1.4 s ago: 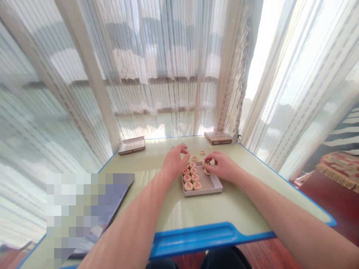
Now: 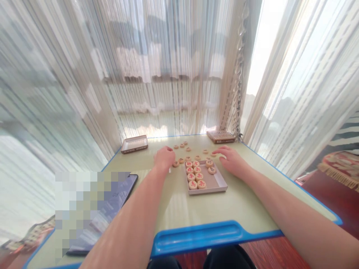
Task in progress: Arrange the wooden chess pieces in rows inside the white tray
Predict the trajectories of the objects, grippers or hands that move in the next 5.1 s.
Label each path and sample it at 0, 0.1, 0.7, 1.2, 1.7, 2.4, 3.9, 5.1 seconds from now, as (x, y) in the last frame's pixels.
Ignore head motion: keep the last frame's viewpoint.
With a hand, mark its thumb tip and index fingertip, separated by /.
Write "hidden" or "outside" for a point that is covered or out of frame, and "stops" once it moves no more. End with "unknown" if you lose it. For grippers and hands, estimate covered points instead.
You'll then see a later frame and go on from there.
left hand: (172, 156)/(173, 152) (174, 160)/(176, 153) (172, 161)/(176, 152) (172, 160)/(175, 153) (172, 158)/(177, 153) (171, 157)/(175, 153) (178, 154)/(179, 153) (185, 154)/(179, 148)

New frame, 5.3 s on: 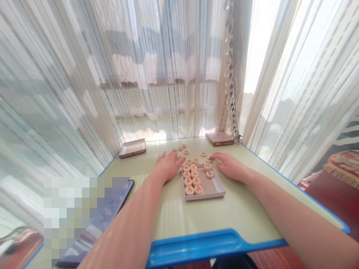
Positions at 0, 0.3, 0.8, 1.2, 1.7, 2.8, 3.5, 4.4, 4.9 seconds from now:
left hand: (184, 158)/(178, 153) (194, 159)/(191, 152) (188, 155)/(190, 152) (188, 155)/(189, 154) (184, 164)/(187, 164) (188, 175)/(190, 173) (186, 166)/(188, 166) (177, 164)/(177, 155) (179, 162)/(177, 155)

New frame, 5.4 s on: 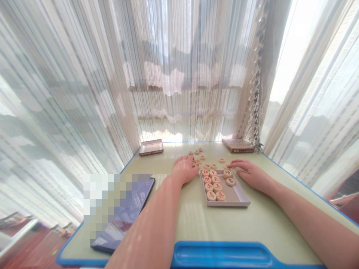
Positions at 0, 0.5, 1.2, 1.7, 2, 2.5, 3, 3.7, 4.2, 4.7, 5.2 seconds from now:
round wooden chess piece with dark character: hidden hidden hidden hidden hidden hidden hidden hidden (200, 160) (217, 162) (221, 165)
left hand: (199, 166)/(194, 159) (195, 165)/(194, 160) (192, 162)/(188, 160) (194, 162)/(195, 160) (193, 162)/(196, 159) (189, 163)/(195, 158) (188, 162)/(194, 154) (182, 163)/(184, 162) (203, 160)/(205, 153) (220, 167)/(223, 155) (223, 168)/(223, 151)
right hand: (239, 171)/(229, 167) (239, 170)/(229, 167) (239, 170)/(231, 163) (235, 170)/(228, 168) (235, 170)/(228, 168) (237, 169)/(231, 162) (237, 171)/(231, 164) (238, 171)/(231, 166) (238, 167)/(233, 157) (229, 172)/(225, 168) (228, 171)/(224, 164)

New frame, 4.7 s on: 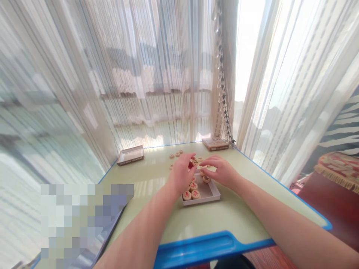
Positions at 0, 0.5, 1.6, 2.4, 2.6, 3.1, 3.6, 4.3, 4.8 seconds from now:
round wooden chess piece with dark character: (192, 162) (196, 165) (201, 163) (207, 167) (208, 174) (206, 176) stops
left hand: (195, 166)/(197, 154) (197, 167)/(196, 151) (201, 167)/(198, 164) (201, 166)/(200, 164) (199, 165)/(198, 163) (198, 162)/(198, 164) (189, 160)/(191, 162) (172, 169)/(181, 157) (173, 169)/(180, 162)
right hand: (204, 169)/(201, 166) (202, 169)/(199, 162) (204, 167)/(201, 162) (208, 172)/(207, 167) (210, 178)/(208, 174) (211, 180)/(206, 175) (211, 179)/(207, 176) (216, 174)/(207, 171) (215, 173)/(206, 168)

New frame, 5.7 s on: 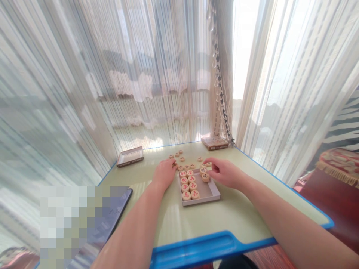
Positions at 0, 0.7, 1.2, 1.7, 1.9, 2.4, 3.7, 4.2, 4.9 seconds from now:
round wooden chess piece with dark character: (174, 165) (197, 167) (200, 168) (201, 169) (203, 170) (206, 188) (208, 185) stops
left hand: (176, 165)/(177, 162) (199, 173)/(199, 161) (200, 173)/(203, 165) (201, 173)/(202, 164) (200, 171)/(201, 164) (195, 168)/(198, 166) (187, 167)/(190, 169) (187, 168)/(190, 169) (177, 164)/(184, 160)
right hand: (211, 171)/(204, 165) (206, 171)/(202, 168) (205, 171)/(199, 167) (203, 172)/(200, 168) (206, 172)/(202, 168) (211, 191)/(206, 188) (212, 187)/(209, 186) (211, 187)/(209, 185) (210, 171)/(209, 174)

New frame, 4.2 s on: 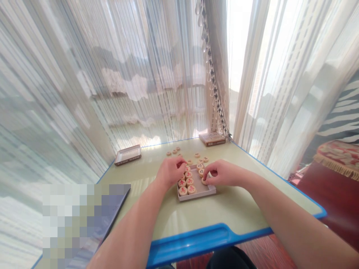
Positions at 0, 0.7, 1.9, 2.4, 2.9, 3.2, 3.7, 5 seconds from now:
left hand: (184, 165)/(187, 166) (174, 161)/(181, 157) (168, 166)/(172, 160) (173, 161)/(175, 158) (177, 161)/(179, 157) (177, 158)/(178, 156) (177, 157)/(178, 155) (173, 159)/(173, 156)
right hand: (207, 183)/(206, 181) (206, 167)/(205, 170) (207, 166)/(202, 162) (207, 166)/(202, 162) (207, 166)/(202, 163) (207, 166)/(202, 163) (207, 166)/(202, 164) (210, 164)/(204, 161)

